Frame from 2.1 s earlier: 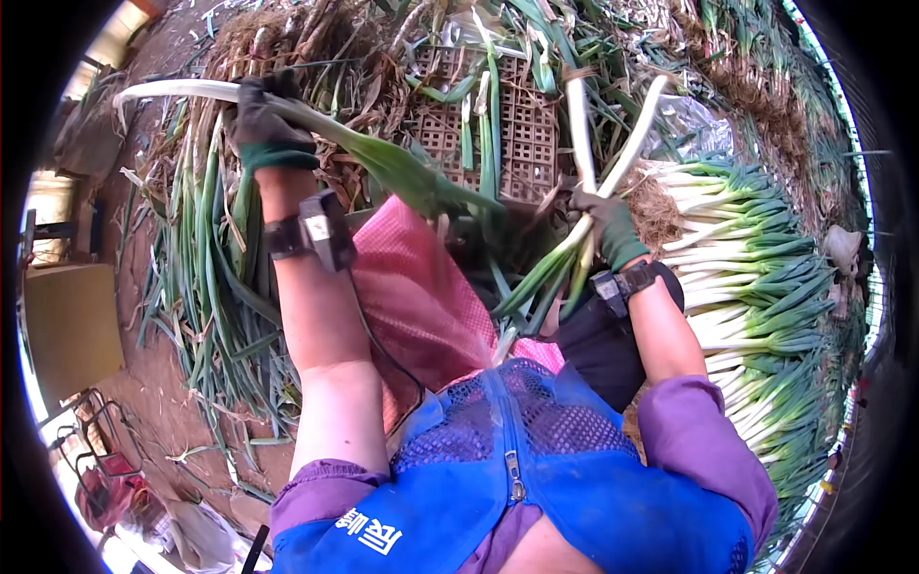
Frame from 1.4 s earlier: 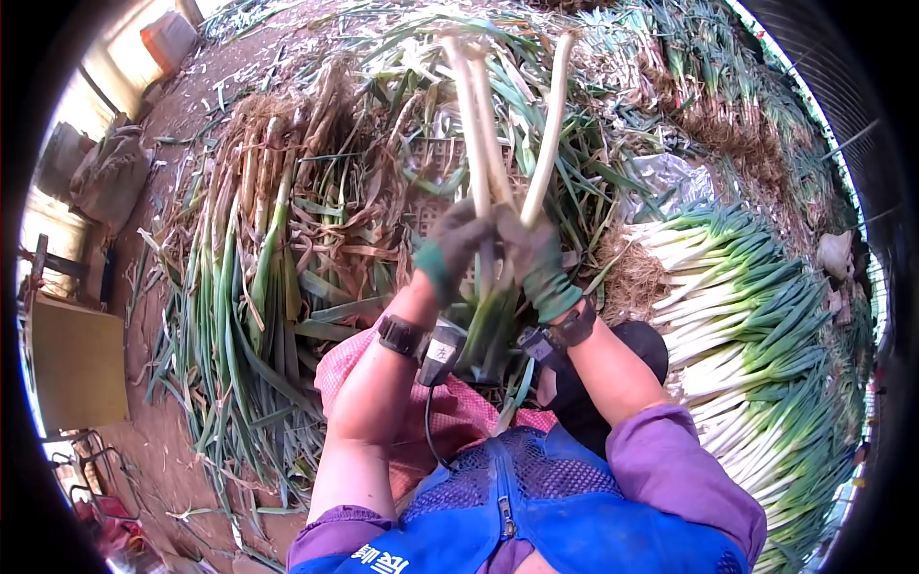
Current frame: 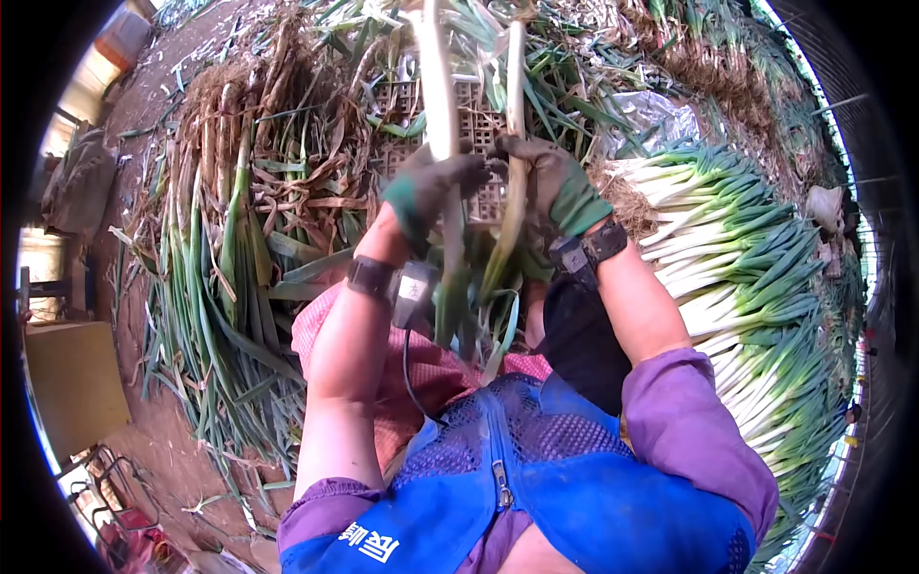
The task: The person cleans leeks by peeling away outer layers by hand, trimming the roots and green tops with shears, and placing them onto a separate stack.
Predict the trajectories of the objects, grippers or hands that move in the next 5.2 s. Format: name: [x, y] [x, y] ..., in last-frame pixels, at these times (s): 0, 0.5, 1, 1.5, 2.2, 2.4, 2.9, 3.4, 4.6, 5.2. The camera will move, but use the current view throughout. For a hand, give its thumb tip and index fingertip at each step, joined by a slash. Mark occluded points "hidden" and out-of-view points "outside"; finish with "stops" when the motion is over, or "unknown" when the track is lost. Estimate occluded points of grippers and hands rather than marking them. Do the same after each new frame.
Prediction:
bunch of peeled leeks: [462, 208] [448, 212] [450, 208] [392, 186] [349, 187] [316, 175] [418, 188] [429, 201] [452, 210] [474, 201]
left hand: [472, 158]/[472, 148] [459, 167]/[455, 162] [467, 171]/[469, 165] [387, 126]/[387, 124] [310, 130]/[318, 127] [264, 137]/[269, 137] [442, 145]/[443, 150] [460, 173]/[468, 172] [472, 195]/[495, 175] [489, 178]/[511, 154]
right hand: [511, 151]/[492, 152] [512, 124]/[492, 127] [509, 122]/[488, 128] [489, 240]/[472, 209] [518, 214]/[509, 210] [552, 201]/[542, 207] [472, 226]/[465, 233] [508, 140]/[508, 145] outside [476, 26]/[465, 29]

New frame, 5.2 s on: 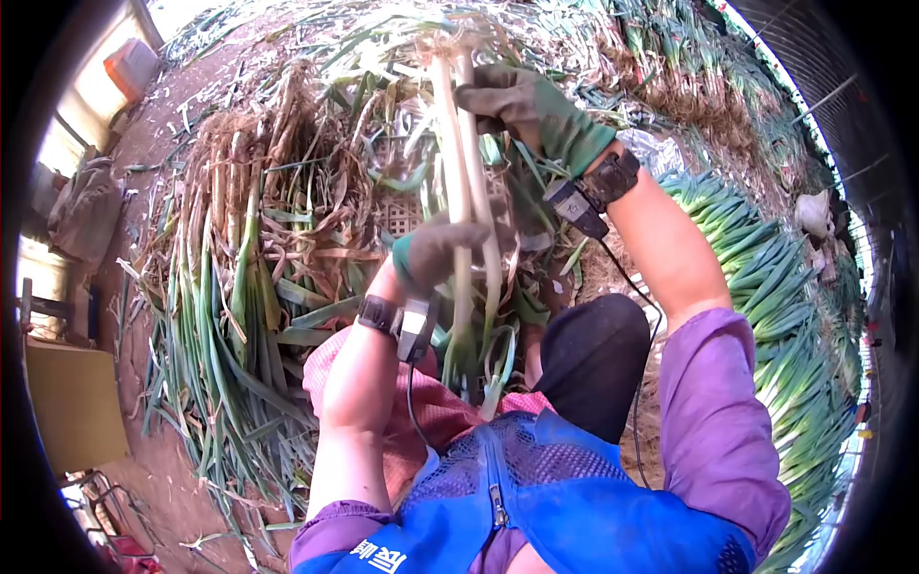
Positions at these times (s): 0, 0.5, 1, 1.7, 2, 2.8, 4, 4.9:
bunch of peeled leeks: [471, 251] [494, 283] [631, 171] [734, 313] [716, 317] [727, 314] hidden hidden
shears with air hose: hidden hidden hidden hidden hidden hidden [433, 216] [330, 211]
loose leek leaf: hidden hidden hidden hidden hidden hidden [513, 193] [435, 260]
left hand: [484, 229]/[502, 206] [507, 239]/[522, 240] [530, 254]/[534, 246] [528, 259]/[516, 255] [527, 263]/[512, 262] [510, 396]/[519, 393] [444, 238]/[464, 245] [338, 242]/[347, 254]
right hand: [467, 93]/[458, 94] [502, 185]/[469, 171] [784, 114]/[783, 105] [703, 322]/[702, 319] [679, 326]/[678, 326] [693, 308]/[689, 307] [478, 356]/[468, 351] [454, 337]/[462, 337]

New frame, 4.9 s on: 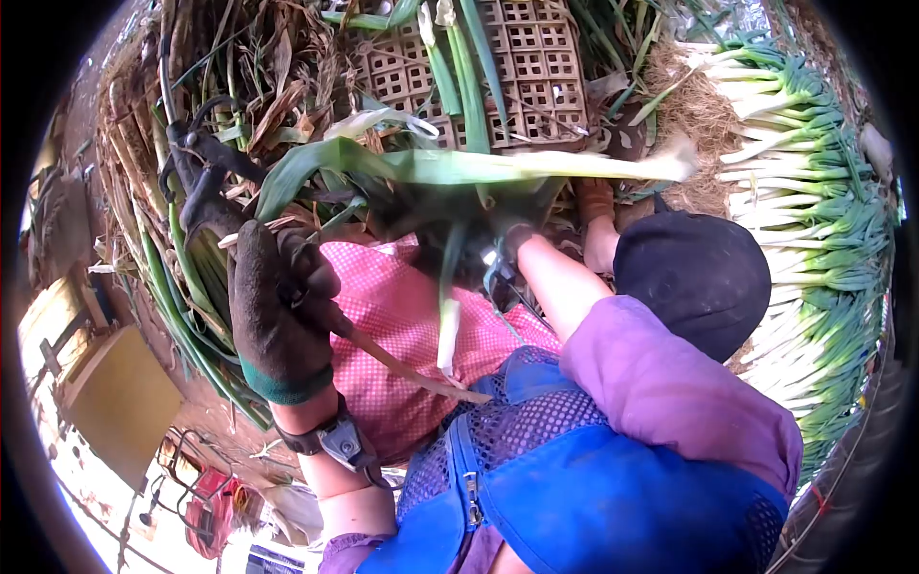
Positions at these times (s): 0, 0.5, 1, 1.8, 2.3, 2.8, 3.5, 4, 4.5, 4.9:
shears with air hose: [208, 179] [213, 189] [199, 200] [194, 233] [398, 216] [763, 244] [589, 188] [530, 297] [622, 298] [553, 248]
loose leek leaf: [452, 165] [371, 204] [371, 204] hidden hidden hidden hidden hidden hidden hidden
leek with green top: hidden hidden hidden hidden hidden [158, 219] [180, 305] [326, 526] [376, 165] [413, 186]
left hand: [246, 233]/[274, 236] [251, 234]/[272, 238] [238, 251]/[270, 244] [219, 233]/[248, 231] [385, 240]/[444, 210] [176, 218]/[160, 220] [172, 201]/[163, 197] [382, 546]/[360, 486] [377, 205]/[373, 205] [415, 221]/[403, 218]
right hand: [491, 207]/[500, 203] [445, 204]/[436, 204] [479, 189]/[471, 189] outside [406, 317]/[388, 245] [683, 408]/[635, 331] [566, 265]/[567, 198] [527, 357]/[528, 315] [592, 377]/[586, 327] [539, 314]/[546, 282]

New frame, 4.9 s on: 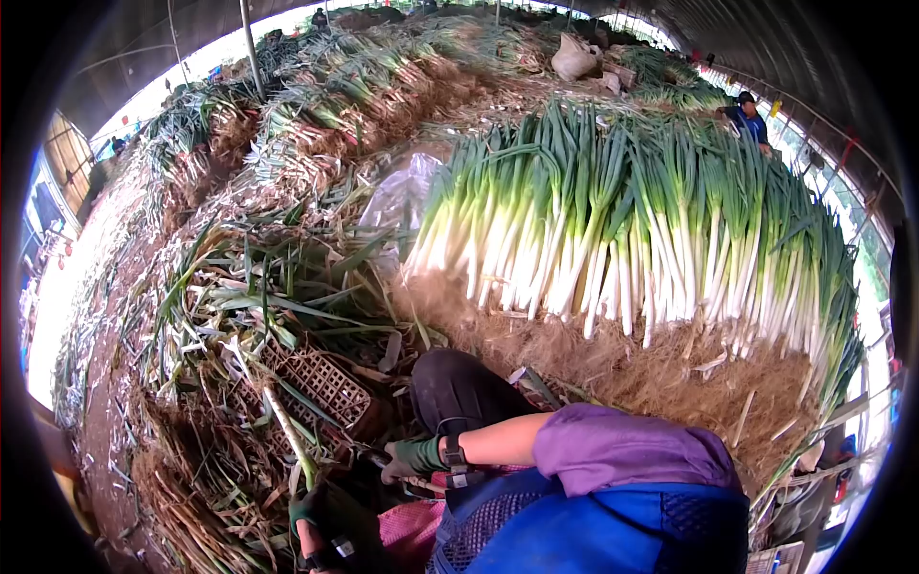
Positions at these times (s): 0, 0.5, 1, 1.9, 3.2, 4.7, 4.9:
shears with air hose: [366, 452] [361, 447] [365, 448] [361, 448] [369, 503] [374, 518] [381, 521]
leek with green top: [307, 471] [308, 473] [297, 482] [315, 484] [323, 494] [327, 501] [328, 503]
left hand: [316, 482]/[318, 487] [322, 474]/[321, 474] [309, 513]/[307, 512] [325, 503]/[326, 506] [302, 497]/[320, 497] [307, 503]/[323, 509] [315, 506]/[328, 511]
right hand: [387, 481]/[393, 468] [387, 478]/[390, 461] [387, 479]/[392, 456] [390, 480]/[393, 462] [402, 518]/[396, 495] [417, 535]/[393, 512] [424, 534]/[403, 514]

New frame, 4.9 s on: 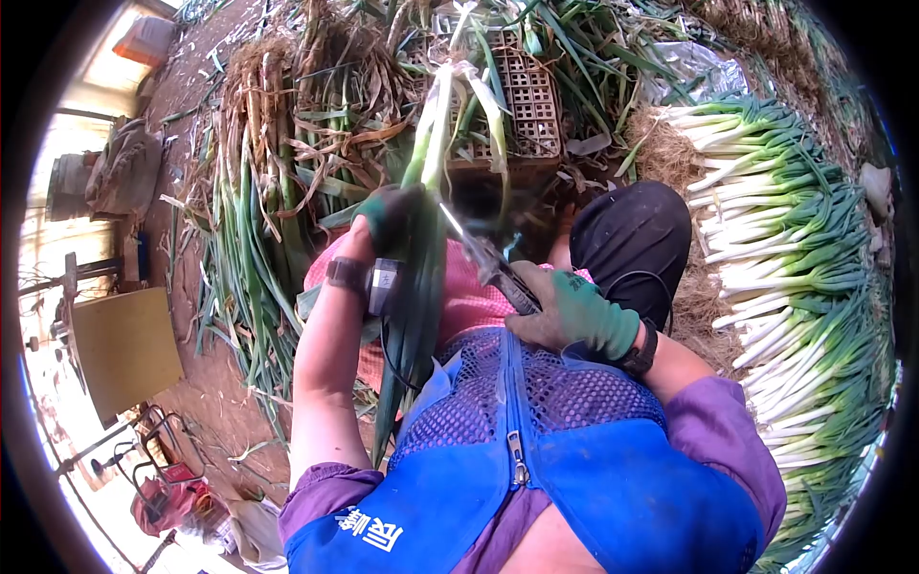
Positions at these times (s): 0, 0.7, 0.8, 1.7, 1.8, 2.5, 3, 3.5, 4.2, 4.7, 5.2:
shears with air hose: [491, 264] [480, 242] [471, 205] [472, 119] [477, 118] [512, 185] [514, 182] [507, 184] [468, 175] [496, 118] [507, 152]
leek with green top: [428, 194] [424, 199] [432, 197] [444, 216] [447, 215] [451, 238] stops
leek with green top: hidden hidden hidden hidden hidden [277, 164] [262, 145] [419, 148] [421, 127] [428, 132] [429, 150]
left hand: [422, 186]/[425, 201] [412, 191]/[408, 204] [422, 197]/[403, 200] [455, 222]/[453, 234] [460, 227]/[454, 237] [296, 197]/[274, 192] [271, 193]/[263, 179] [401, 168]/[385, 153] [411, 142]/[406, 144] [415, 144]/[404, 150] [422, 178]/[420, 160]
right hand: [517, 319]/[516, 280] [496, 286]/[503, 253] [485, 248]/[497, 224] [477, 158]/[490, 146] [481, 154]/[497, 147] [509, 218]/[529, 211] [512, 218]/[531, 212] [507, 229]/[519, 218] [468, 208]/[487, 199] [481, 151]/[498, 150] [507, 189]/[520, 190]

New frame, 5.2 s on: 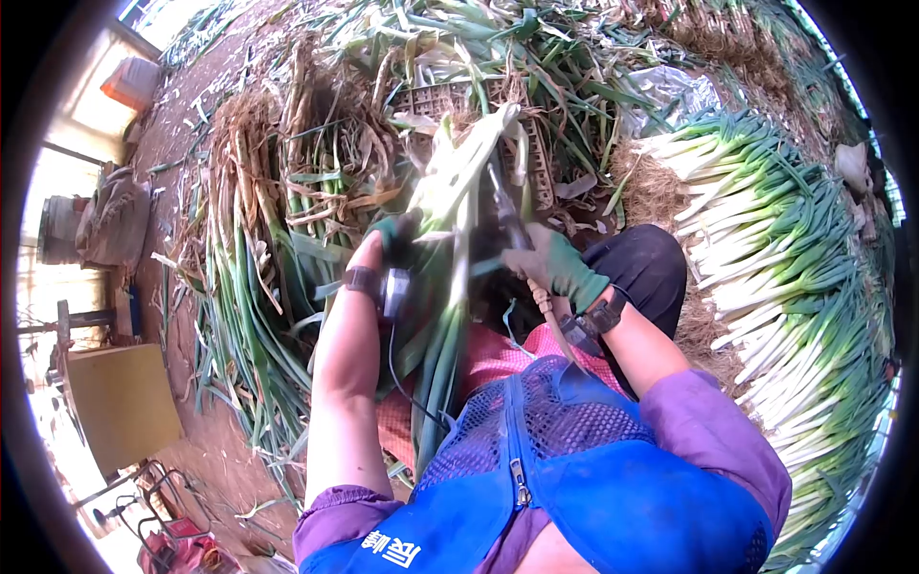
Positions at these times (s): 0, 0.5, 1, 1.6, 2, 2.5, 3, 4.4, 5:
shears with air hose: [508, 215] [522, 179] [517, 197] [534, 217] [535, 214] [518, 243] [514, 240] [460, 197] [479, 209]
leek with green top: [428, 215] [447, 219] [433, 227] [448, 233] [448, 233] [448, 233] [448, 233] hidden hidden
leek with green top: hidden hidden hidden [270, 155] [186, 156] [377, 188] [420, 211] [435, 225] [449, 234]
left hand: [421, 242]/[417, 222] [448, 244]/[430, 236] [400, 244]/[397, 247] [296, 181]/[280, 168] [91, 176]/[61, 166] [385, 201]/[376, 201] [396, 248]/[413, 241] [432, 243]/[435, 242] [445, 259]/[447, 245]
right hand: [511, 253]/[522, 252] [519, 199]/[530, 212] [512, 233]/[526, 230] [526, 254]/[540, 250] [529, 252]/[540, 246] [516, 280]/[523, 276] [523, 287]/[530, 275] [460, 229]/[476, 226] [484, 237]/[494, 239]

